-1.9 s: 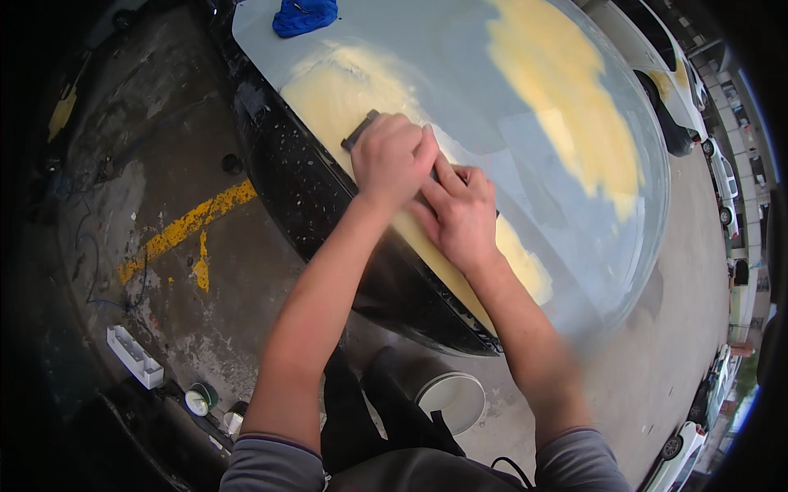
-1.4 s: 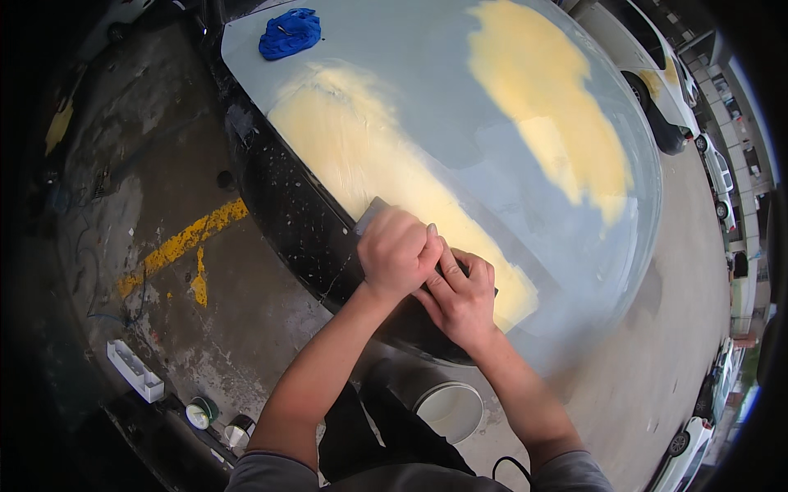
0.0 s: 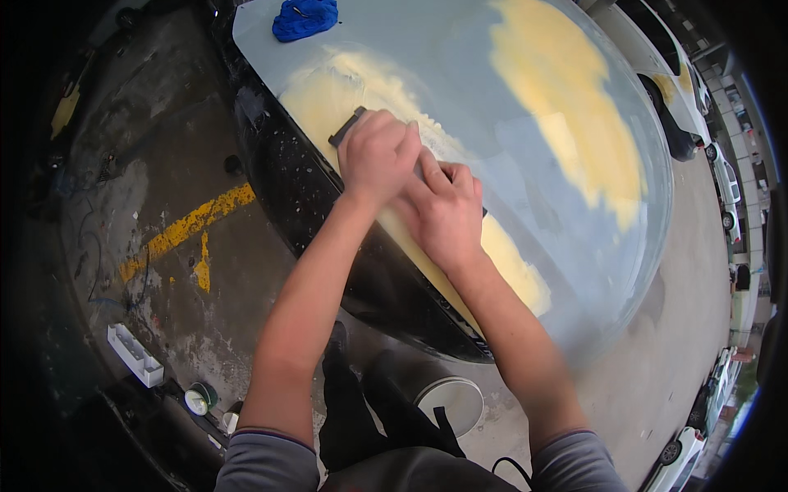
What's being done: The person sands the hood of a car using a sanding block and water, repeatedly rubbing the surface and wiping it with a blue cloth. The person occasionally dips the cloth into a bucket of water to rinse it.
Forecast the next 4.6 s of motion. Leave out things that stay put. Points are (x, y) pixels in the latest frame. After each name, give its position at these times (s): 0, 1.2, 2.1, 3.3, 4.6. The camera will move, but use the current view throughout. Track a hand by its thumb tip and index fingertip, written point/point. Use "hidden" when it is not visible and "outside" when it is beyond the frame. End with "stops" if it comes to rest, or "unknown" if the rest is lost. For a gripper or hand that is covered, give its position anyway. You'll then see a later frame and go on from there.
dark gray sanding block: (409, 172) (380, 155) (358, 166) (387, 158) (354, 94)
left hand: (412, 131)/(399, 148) (373, 114)/(364, 131) (352, 121)/(345, 136) (393, 115)/(379, 133) (355, 57)/(345, 77)
right hand: (397, 208)/(404, 174) (367, 186)/(371, 153) (344, 190)/(347, 157) (377, 190)/(378, 154) (346, 128)/(348, 101)

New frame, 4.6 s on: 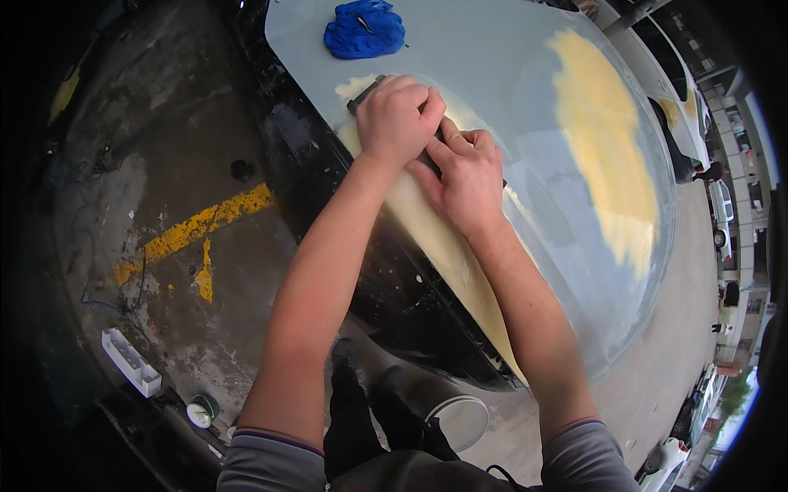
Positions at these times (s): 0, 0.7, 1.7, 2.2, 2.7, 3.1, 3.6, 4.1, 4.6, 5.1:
dark gray sanding block: (428, 148) (447, 223) (502, 241) (514, 283) (513, 345) (502, 340) (503, 337) (506, 280) (517, 253) (516, 325)
left hand: (432, 104)/(418, 124) (460, 180)/(442, 199) (511, 206)/(498, 223) (528, 248)/(514, 263) (527, 304)/(514, 317) (517, 293)/(501, 307) (516, 299)/(506, 308) (519, 244)/(505, 258) (529, 225)/(513, 242) (525, 282)/(515, 296)
right hand: (416, 183)/(422, 155) (439, 251)/(443, 221) (486, 273)/(495, 253) (500, 308)/(511, 290) (500, 346)/(510, 331) (490, 341)/(501, 323) (485, 346)/(496, 328) (487, 304)/(500, 284) (500, 282)/(514, 258) (502, 333)/(515, 315)

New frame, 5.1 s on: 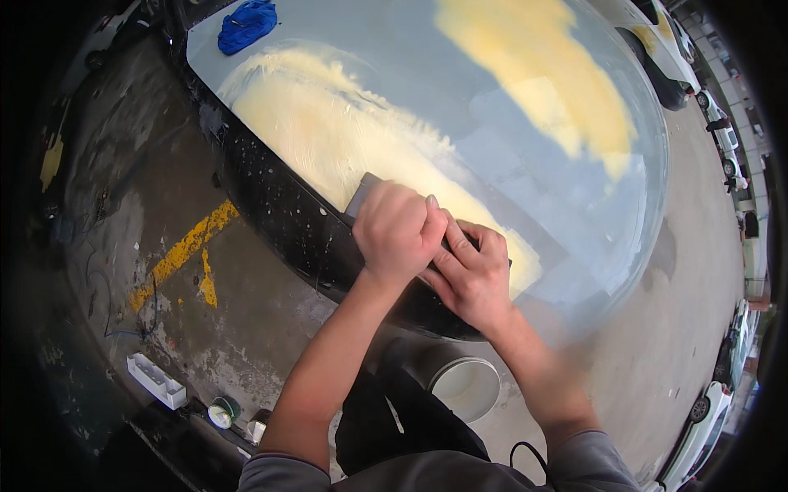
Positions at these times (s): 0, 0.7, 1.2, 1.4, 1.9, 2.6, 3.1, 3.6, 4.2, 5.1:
dark gray sanding block: (430, 237) (425, 221) (404, 177) (411, 215) (397, 183) (399, 217) (406, 254) (553, 418) (472, 427) (440, 389)
blue cloth: (248, 26) (248, 26) (248, 26) (248, 26) (248, 26) (248, 26) (248, 26) (266, 22) (525, 371) (445, 378)
left hand: (423, 182)/(415, 201) (418, 158)/(408, 182) (405, 146)/(393, 167) (403, 152)/(393, 175) (389, 139)/(385, 157) (398, 168)/(385, 189) (361, 176)/(359, 179) (274, 24)/(267, 19) (511, 388)/(523, 381) (448, 378)/(453, 376)
right hand: (421, 253)/(421, 224) (417, 240)/(416, 207) (404, 220)/(402, 186) (402, 230)/(400, 196) (395, 217)/(391, 185) (397, 242)/(392, 214) (426, 300)/(423, 266) (546, 422)/(559, 409) (481, 432)/(475, 422) (449, 391)/(443, 384)

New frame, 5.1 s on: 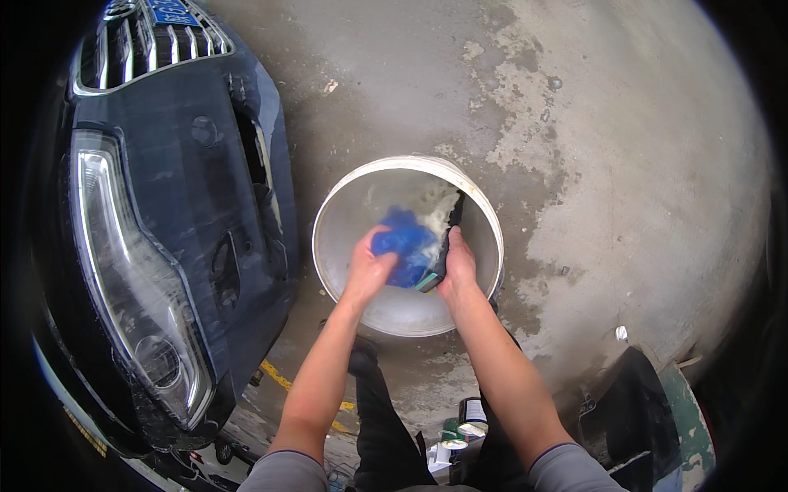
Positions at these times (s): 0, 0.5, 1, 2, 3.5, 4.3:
dark gray sanding block: (443, 241) (433, 282) (454, 319) (272, 451) hidden (108, 430)
blue cloth: (404, 246) (392, 186) (242, 396) (84, 379) (57, 353) (53, 366)
left hand: (398, 249)/(401, 232) (404, 199)/(395, 184) (243, 413)/(241, 391) (77, 374)/(69, 368) (59, 365)/(52, 358) (101, 425)/(101, 423)
right hand: (453, 227)/(441, 227) (450, 268)/(430, 273) (481, 308)/(445, 306) (263, 467)/(248, 432) unknown

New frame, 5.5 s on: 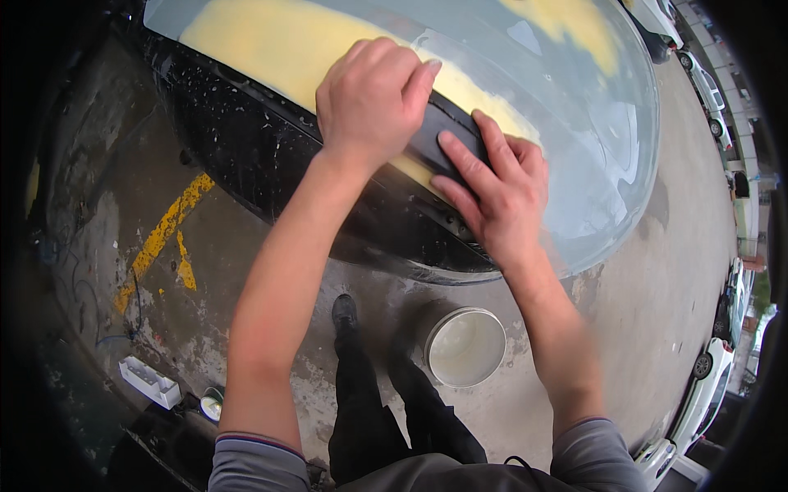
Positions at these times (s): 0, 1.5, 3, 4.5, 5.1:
dark gray sanding block: (433, 133) (414, 161) (406, 159) (462, 157) (462, 95)
left hand: (425, 69)/(412, 80) (400, 66)/(381, 77) (385, 66)/(367, 84) (443, 96)/(427, 115) (443, 47)/(425, 66)
right hand: (435, 183)/(440, 139) (415, 185)/(418, 141) (402, 181)/(408, 134) (462, 187)/(466, 146) (464, 163)/(473, 118)

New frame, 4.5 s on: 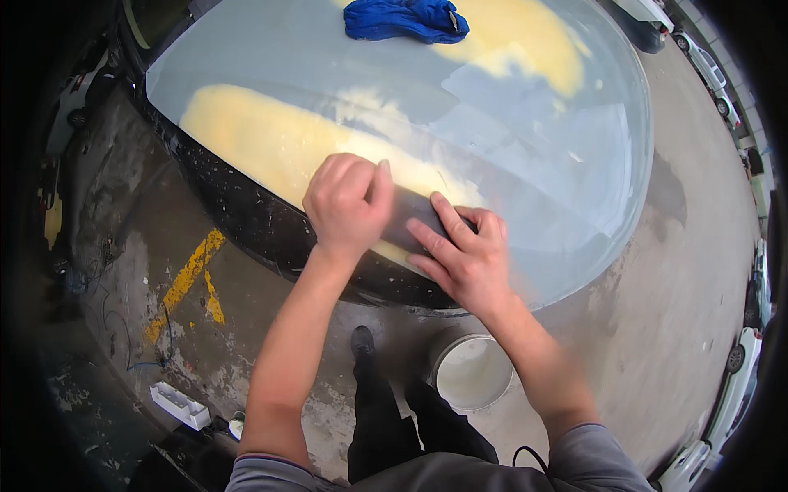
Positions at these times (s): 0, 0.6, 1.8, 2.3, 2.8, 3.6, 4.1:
dark gray sanding block: (406, 218) (402, 161) (384, 229) (384, 228) (363, 149) (351, 157) (391, 242)
left hand: (383, 166)/(372, 185) (379, 118)/(366, 140) (358, 154)/(349, 171) (360, 161)/(351, 174) (336, 102)/(324, 125) (328, 111)/(319, 132) (362, 170)/(351, 187)
right hand: (413, 242)/(408, 208) (414, 220)/(413, 181) (389, 248)/(387, 216) (390, 259)/(389, 226) (373, 201)/(369, 165) (368, 207)/(364, 172) (394, 266)/(392, 233)

